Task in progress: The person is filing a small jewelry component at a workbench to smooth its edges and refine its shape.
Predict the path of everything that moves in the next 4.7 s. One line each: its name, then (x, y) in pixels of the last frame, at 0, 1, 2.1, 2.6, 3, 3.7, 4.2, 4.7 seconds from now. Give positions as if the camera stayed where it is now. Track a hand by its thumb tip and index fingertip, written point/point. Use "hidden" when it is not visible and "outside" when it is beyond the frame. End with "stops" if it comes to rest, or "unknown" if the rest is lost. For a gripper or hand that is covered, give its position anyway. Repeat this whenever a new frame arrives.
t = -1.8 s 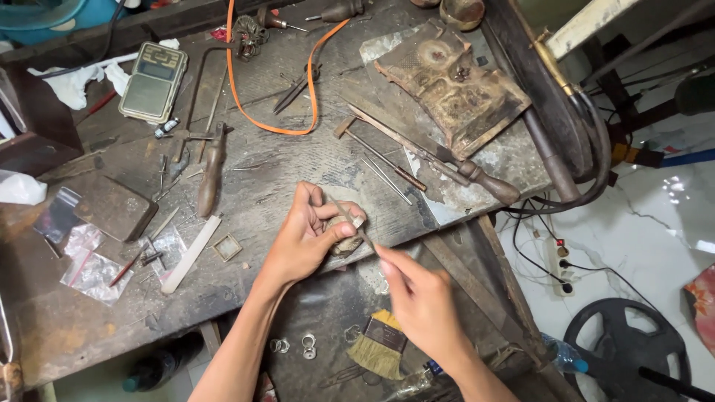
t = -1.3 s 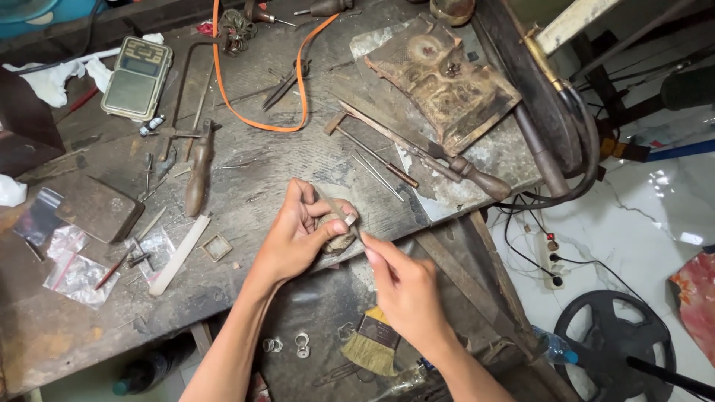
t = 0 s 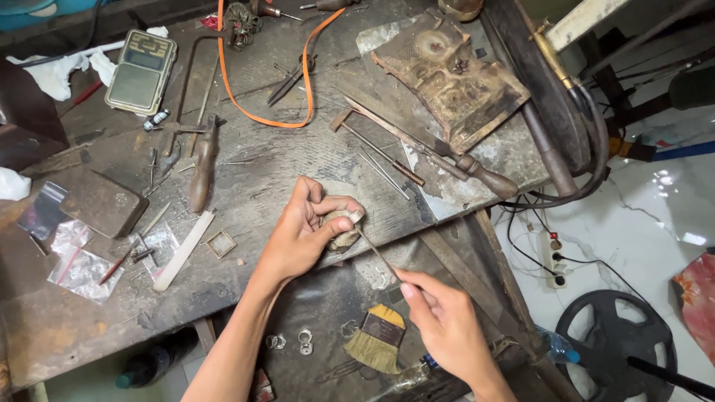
red-handled needle file: (385, 262) (383, 249) (400, 228) (407, 269) (392, 265) (375, 244) (367, 233) (384, 259)
left hand: (348, 219)/(316, 208) (349, 219)/(317, 209) (345, 214)/(347, 200) (350, 221)/(349, 195) (350, 219)/(340, 194) (348, 218)/(330, 200) (349, 218)/(328, 201) (346, 219)/(319, 202)
right hand: (406, 291)/(392, 272) (401, 279)/(388, 253) (418, 259)/(410, 235) (428, 302)/(420, 275) (414, 297)/(406, 272) (400, 276)/(389, 255) (386, 267)/(378, 243) (405, 289)/(394, 268)

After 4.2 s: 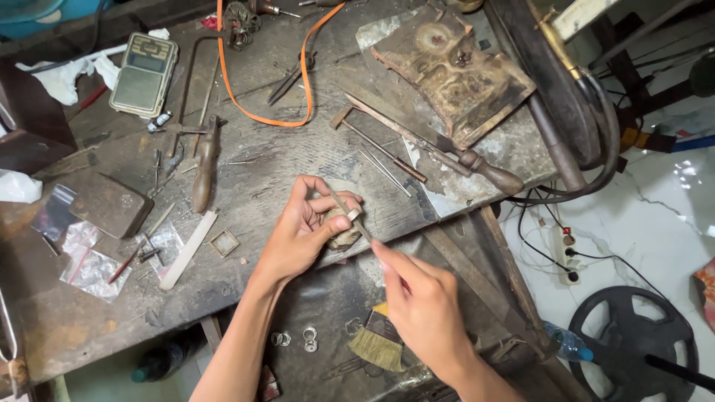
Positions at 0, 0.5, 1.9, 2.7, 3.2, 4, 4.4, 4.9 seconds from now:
red-handled needle file: (364, 232) (382, 259) (384, 264) (354, 224) (356, 224) (370, 241) (385, 264) (355, 223)
left hand: (347, 218)/(325, 201) (344, 219)/(317, 202) (345, 219)/(314, 208) (345, 221)/(315, 210) (345, 222)/(316, 210) (345, 222)/(314, 210) (344, 220)/(314, 211) (345, 220)/(317, 205)
right hand: (384, 267)/(376, 242) (403, 289)/(392, 268) (404, 294)/(393, 271) (368, 247)/(360, 225) (372, 251)/(362, 228) (385, 271)/(375, 251) (406, 296)/(394, 273) (377, 252)/(366, 224)

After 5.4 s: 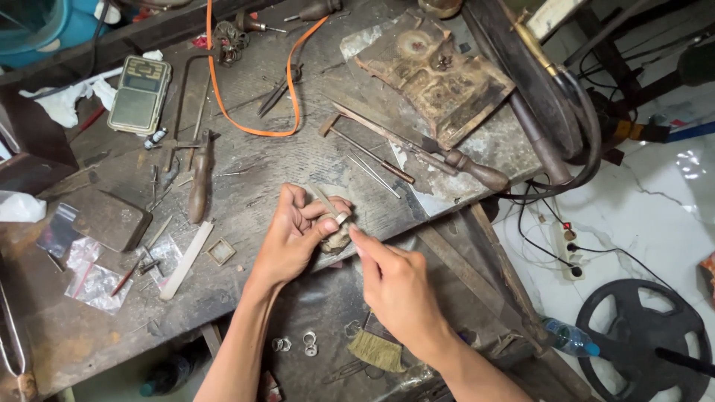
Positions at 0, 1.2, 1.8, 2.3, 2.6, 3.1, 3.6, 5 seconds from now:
red-handled needle file: (346, 226) (374, 263) (371, 258) (368, 250) (358, 246) (361, 245) (353, 238) (375, 257)
right hand: (363, 252)/(352, 228) (395, 295)/(382, 273) (388, 290)/(378, 266) (387, 278)/(374, 255) (376, 276)/(363, 252) (380, 277)/(368, 251) (373, 270)/(360, 246) (390, 283)/(382, 261)

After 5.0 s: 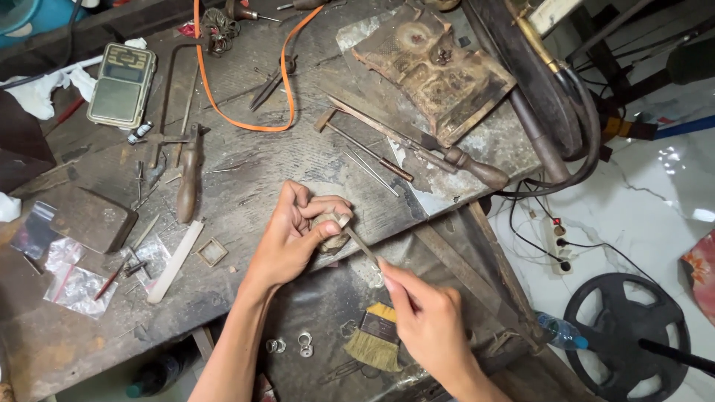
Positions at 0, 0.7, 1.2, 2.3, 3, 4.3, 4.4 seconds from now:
red-handled needle file: (373, 258) (348, 223) (349, 225) (346, 225) (349, 225) (392, 257) (423, 257)
right hand: (389, 284)/(380, 262) (361, 245)/(353, 227) (363, 244)/(354, 227) (361, 244)/(351, 227) (367, 248)/(350, 232) (412, 286)/(403, 264) (435, 285)/(426, 255)

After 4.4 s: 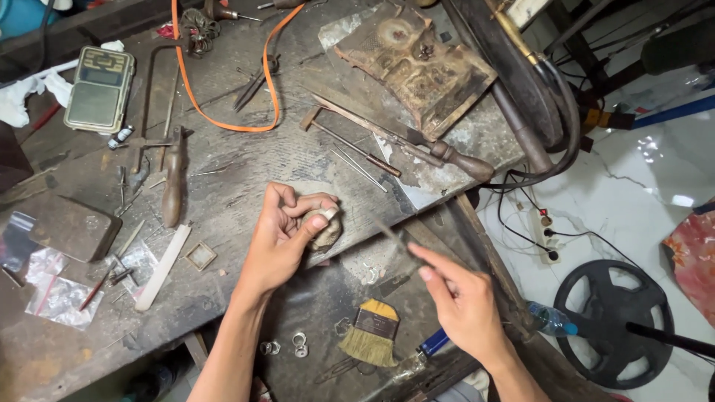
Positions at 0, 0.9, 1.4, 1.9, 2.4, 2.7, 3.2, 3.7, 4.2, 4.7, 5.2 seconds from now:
silver ring: (330, 213) (290, 242) (290, 242) (290, 242) (290, 242) (290, 242) (290, 242) (295, 240) (309, 237) stops
red-handled needle file: (411, 251) (372, 208) (372, 208) (372, 208) (372, 208) (371, 196) (366, 175) stops
large flat metal file: (449, 256) (449, 256) (449, 256) (449, 256) (449, 256) (449, 256) (449, 256) (456, 282) (439, 297) (369, 292) (345, 302)
left hand: (321, 218)/(292, 212) (333, 302)/(318, 302) (341, 297)/(343, 287) (311, 315)/(338, 290) (347, 322)/(328, 298) (349, 319)/(340, 298) (333, 315)/(325, 294) (297, 251)/(292, 249) (306, 247)/(309, 245) (310, 247)/(295, 244) (306, 254)/(296, 238)
right hand: (424, 278)/(414, 249) (401, 288)/(398, 281) (376, 371)/(362, 283) (349, 334)/(342, 312) (379, 246)/(388, 219) (376, 210)/(378, 207) (415, 226)/(424, 227) (458, 296)/(465, 270) (461, 334)/(470, 331) (404, 349)/(402, 316) (398, 352)/(384, 322)

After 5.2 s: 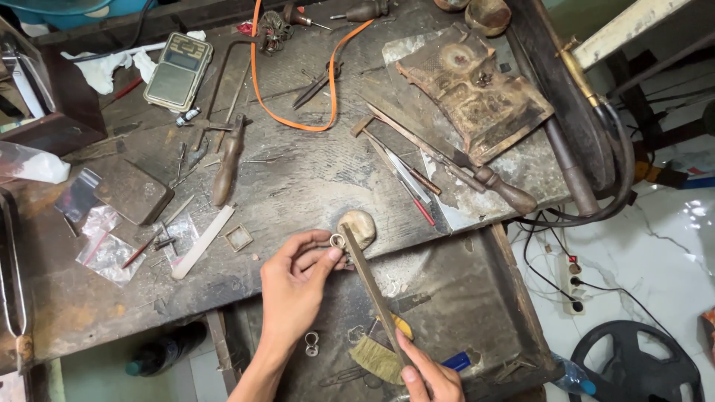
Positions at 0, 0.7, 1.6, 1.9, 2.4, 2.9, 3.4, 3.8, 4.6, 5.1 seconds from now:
large flat metal file: (379, 304) (380, 306) (340, 214) (382, 310) (334, 210) (376, 298) (354, 228) (368, 277) (376, 299) (347, 226)
left hand: (339, 254)/(331, 236) (340, 239)/(338, 234) stops
right hand: (412, 368)/(400, 336) (405, 366)/(398, 338) (370, 282)/(365, 246) (408, 369)/(399, 343) (359, 268)/(354, 234) (393, 358)/(391, 327) (380, 298)/(378, 265) (387, 341)/(389, 306) (397, 358)/(393, 329) (377, 288)/(371, 254)

